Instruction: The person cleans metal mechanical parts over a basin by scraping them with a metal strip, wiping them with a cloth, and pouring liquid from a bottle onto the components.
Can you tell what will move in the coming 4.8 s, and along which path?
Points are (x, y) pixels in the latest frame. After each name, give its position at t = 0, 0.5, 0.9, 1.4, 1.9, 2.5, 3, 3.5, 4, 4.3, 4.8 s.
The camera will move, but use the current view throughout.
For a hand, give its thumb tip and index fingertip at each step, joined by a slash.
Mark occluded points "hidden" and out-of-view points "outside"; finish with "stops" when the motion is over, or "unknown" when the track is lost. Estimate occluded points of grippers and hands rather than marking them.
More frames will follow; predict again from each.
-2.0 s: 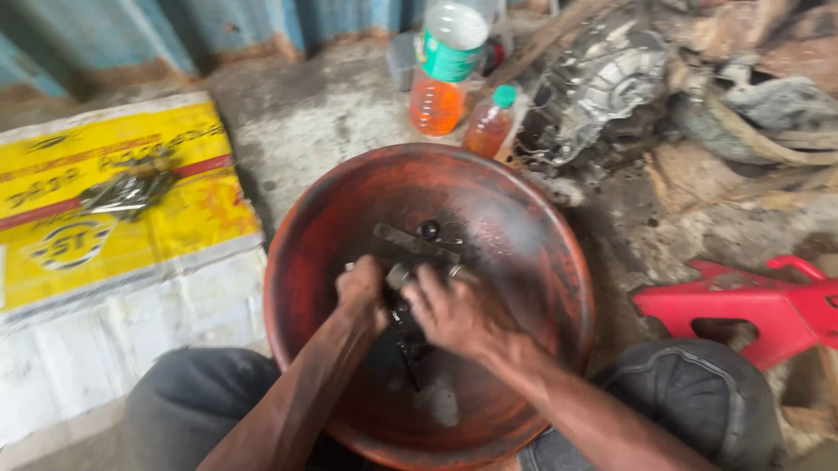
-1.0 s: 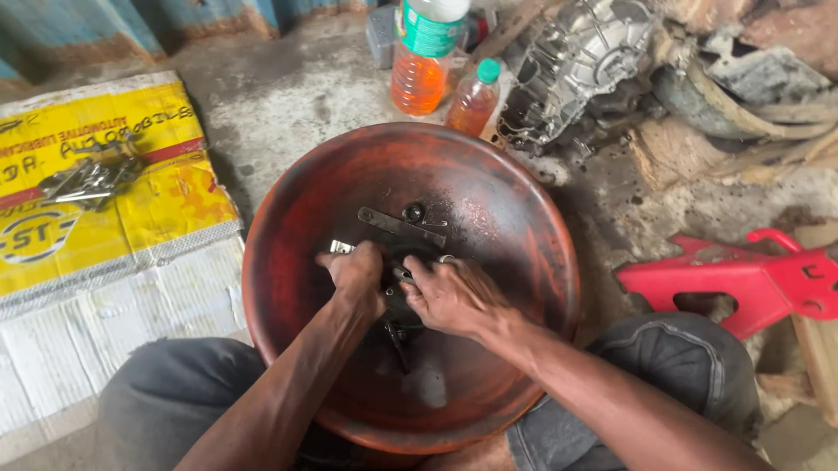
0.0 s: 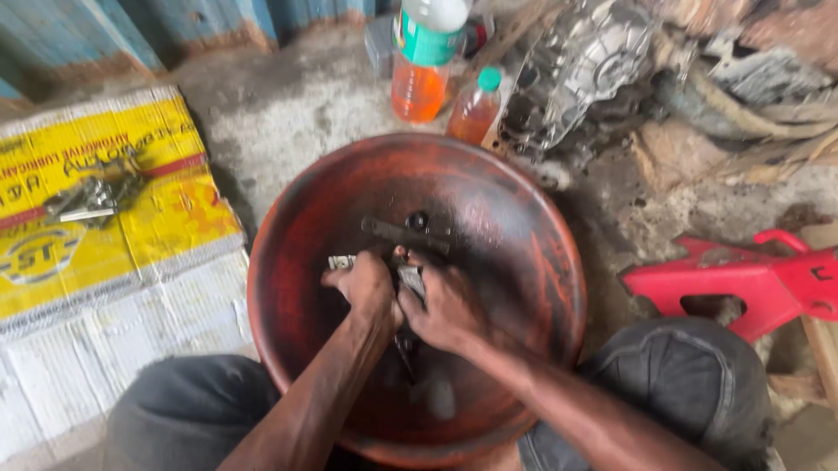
dark metal shaft with lever arm: (364, 266) (360, 271) (361, 272) (376, 263) (382, 255) (394, 246) (403, 241) (400, 247) (366, 246) (356, 254) (379, 261)
small worn brush with metal band: (410, 277) (417, 270) (414, 269) (425, 260) (410, 265) (391, 271) (398, 256) (404, 275) (438, 240) (428, 244) (409, 254)
left hand: (382, 248)/(342, 262) (384, 256)/(338, 272) (380, 261)/(348, 272) (381, 248)/(365, 252) (370, 217)/(396, 231) (378, 241)/(401, 230) (386, 235)/(401, 242) (375, 236)/(413, 237) (359, 229)/(377, 216) (319, 207)/(372, 209) (355, 225)/(403, 240)
right hand: (402, 285)/(402, 253) (406, 281)/(406, 265) (406, 278)/(411, 261) (423, 269)/(429, 258) (430, 286)/(433, 293) (388, 283)/(401, 271) (395, 264)/(407, 254) (396, 288)/(412, 287) (437, 245)/(444, 239) (392, 280)/(393, 272) (405, 265)/(414, 246)

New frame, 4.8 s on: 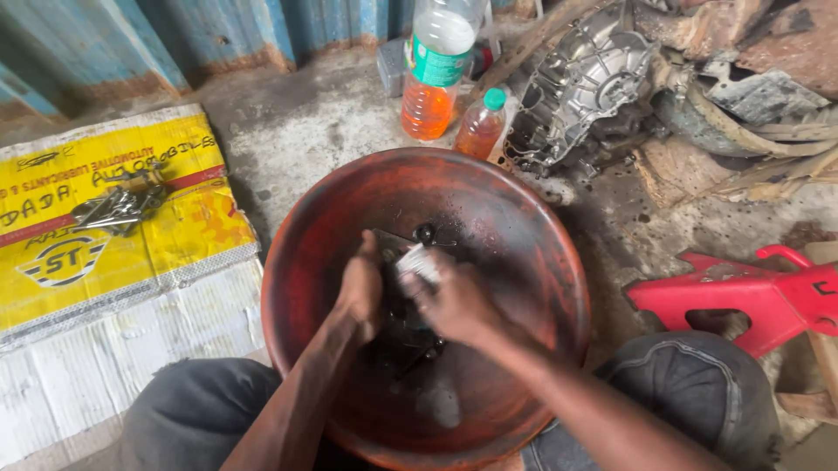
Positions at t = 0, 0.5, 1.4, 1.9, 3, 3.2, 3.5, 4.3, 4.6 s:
small worn brush with metal band: (418, 266) (409, 273) (409, 278) (403, 292) (405, 304) (417, 290) (405, 296) (400, 311) (410, 276)
left hand: (366, 237)/(411, 253) (376, 249)/(415, 267) (380, 236)/(407, 247) (371, 238)/(404, 246) (361, 228)/(400, 264) (349, 226)/(393, 260) (347, 230)/(391, 261) (355, 234)/(397, 265) (357, 235)/(405, 257)
right hand: (414, 276)/(422, 259) (404, 276)/(417, 264) (408, 284)/(417, 258) (399, 299)/(411, 260) (421, 315)/(411, 292) (442, 301)/(422, 276) (437, 308)/(414, 281) (420, 315)/(402, 290) (435, 286)/(424, 270)

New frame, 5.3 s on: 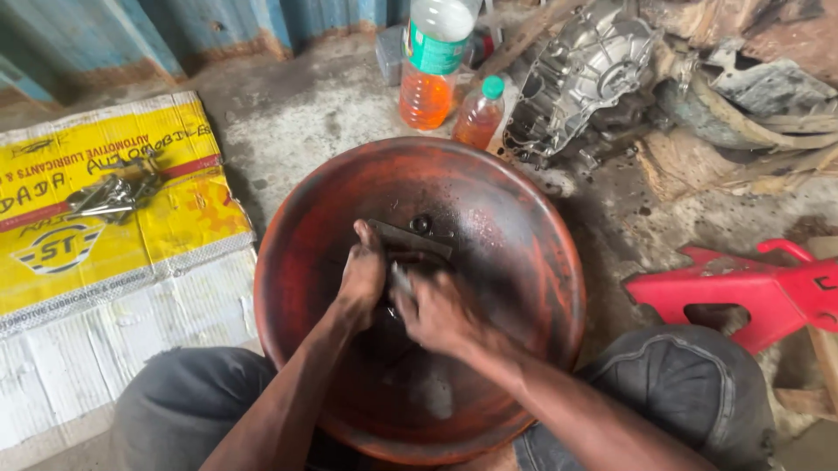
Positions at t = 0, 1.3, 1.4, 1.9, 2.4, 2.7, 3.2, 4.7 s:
small plastic bottle of orange liquid with green cap: (479, 115) (479, 115) (479, 115) (472, 113) (459, 108) (499, 90) (503, 169) (522, 166)
dark metal shaft with lever arm: (386, 264) (375, 273) (375, 274) (381, 278) (384, 282) (395, 280) (400, 285) (397, 294)
small worn brush with metal band: (401, 279) (427, 292) stops
left hand: (360, 216)/(399, 242) (357, 223)/(366, 230) (360, 229)/(368, 234) (372, 230)/(391, 248) (390, 251)/(403, 245) (403, 260)/(409, 262) (414, 267)/(421, 269) (409, 275)/(403, 271)
right hand: (393, 288)/(404, 287) (467, 248)/(458, 232) (484, 165)/(485, 169) (507, 109)/(453, 126) (478, 79)/(452, 113) (514, 104)/(511, 97) (477, 210)/(463, 179) (482, 213)/(483, 169)

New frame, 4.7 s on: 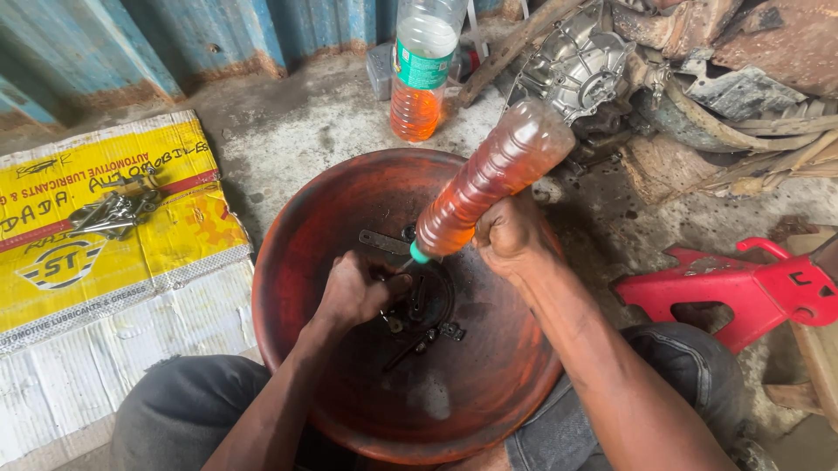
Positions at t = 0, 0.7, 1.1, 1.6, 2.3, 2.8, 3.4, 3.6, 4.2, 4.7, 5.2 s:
small plastic bottle of orange liquid with green cap: (494, 178) (482, 187) (487, 187) (487, 187) (492, 183) (488, 184) (492, 183) (494, 184) (497, 182) (502, 175) (519, 172)
dark metal shaft with lever arm: (389, 301) (389, 299) (390, 298) (389, 297) (390, 297) (388, 298) (390, 293) (389, 297) (385, 275) (377, 268) (379, 259)
left hand: (400, 283)/(396, 279) (386, 271)/(388, 280) (381, 280)/(389, 279) (385, 280)/(382, 273) (386, 280)/(381, 274) (370, 277)/(386, 272) (377, 280)/(379, 278) (381, 282)/(380, 277) (370, 254)/(368, 260) (365, 250)/(361, 258) (365, 249)/(362, 251)
right hand: (466, 223)/(466, 181) (456, 236)/(450, 198) (464, 241)/(455, 197) (464, 233)/(459, 195) (466, 231)/(464, 189) (464, 233)/(450, 197) (466, 237)/(463, 193) (466, 234)/(462, 191) (470, 229)/(470, 188) (473, 218)/(474, 178) (486, 212)/(490, 172)

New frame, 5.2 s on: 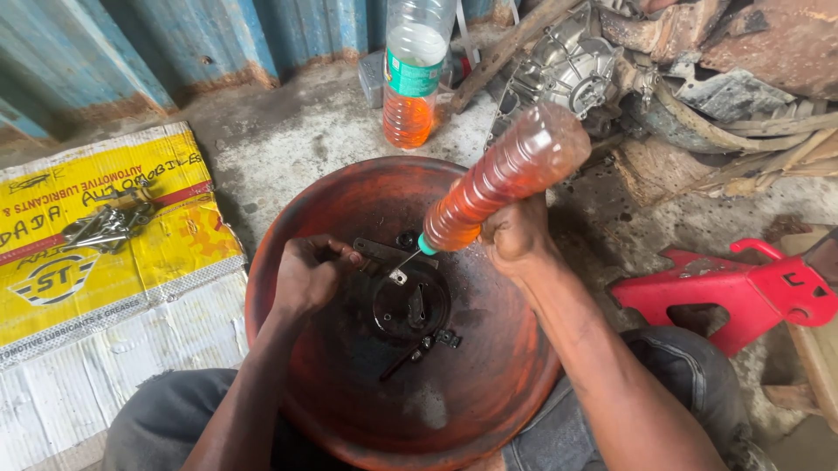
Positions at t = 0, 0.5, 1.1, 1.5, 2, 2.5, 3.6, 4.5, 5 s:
small plastic bottle of orange liquid with green cap: (505, 177) (528, 161) (531, 158) (528, 155) (523, 157) (508, 170) (497, 175) (486, 181) (487, 182)
dark metal shaft with lever arm: (371, 266) (374, 253) (391, 254) (391, 256) (386, 259) (382, 261) (239, 208) (143, 207) (143, 207)
left hand: (357, 256)/(354, 259) (359, 285)/(372, 270) (360, 292)/(378, 268) (367, 287)/(375, 272) (358, 288)/(368, 274) (355, 284)/(366, 273) (203, 212)/(208, 206) (240, 191)/(249, 184) (424, 354)/(416, 330)
right hand: (475, 217)/(478, 177) (494, 212)/(486, 175) (497, 198)/(493, 165) (498, 199)/(507, 151) (500, 201)/(503, 156) (477, 207)/(478, 174) (517, 167)/(499, 173) (503, 172)/(485, 183) (507, 174)/(487, 179)

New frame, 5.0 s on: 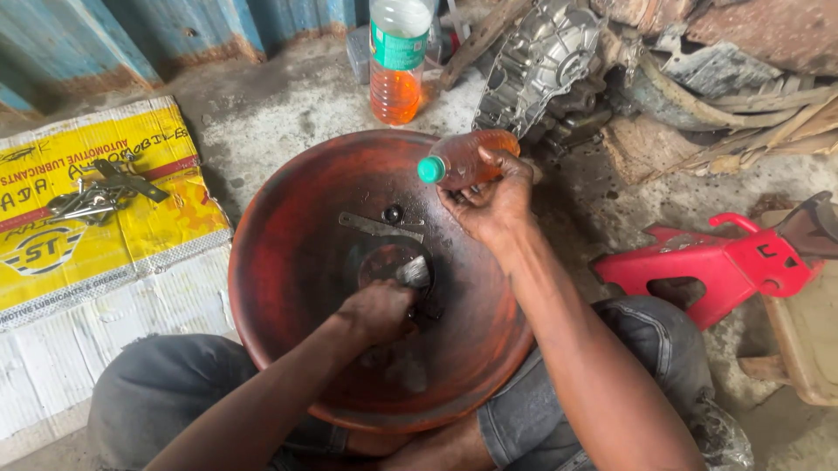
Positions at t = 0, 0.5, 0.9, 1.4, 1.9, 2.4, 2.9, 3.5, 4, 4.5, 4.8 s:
left hand: (408, 329)/(401, 306) (402, 300)/(408, 296) (373, 261)/(373, 268) (371, 288)/(374, 281) (370, 288)/(370, 275) (380, 273)/(393, 258) (383, 255)/(387, 253) (392, 249)/(398, 251) (400, 252)/(422, 240) (391, 252)/(408, 236) (388, 254)/(408, 233)
right hand: (488, 149)/(471, 156) (488, 149)/(470, 155) (488, 148)/(471, 156) (484, 149)/(474, 160) (486, 148)/(472, 157) (481, 166)/(475, 152) (462, 187)/(464, 144) (458, 191)/(460, 150) (464, 186)/(458, 149) (464, 187)/(470, 138) (461, 188)/(466, 137)

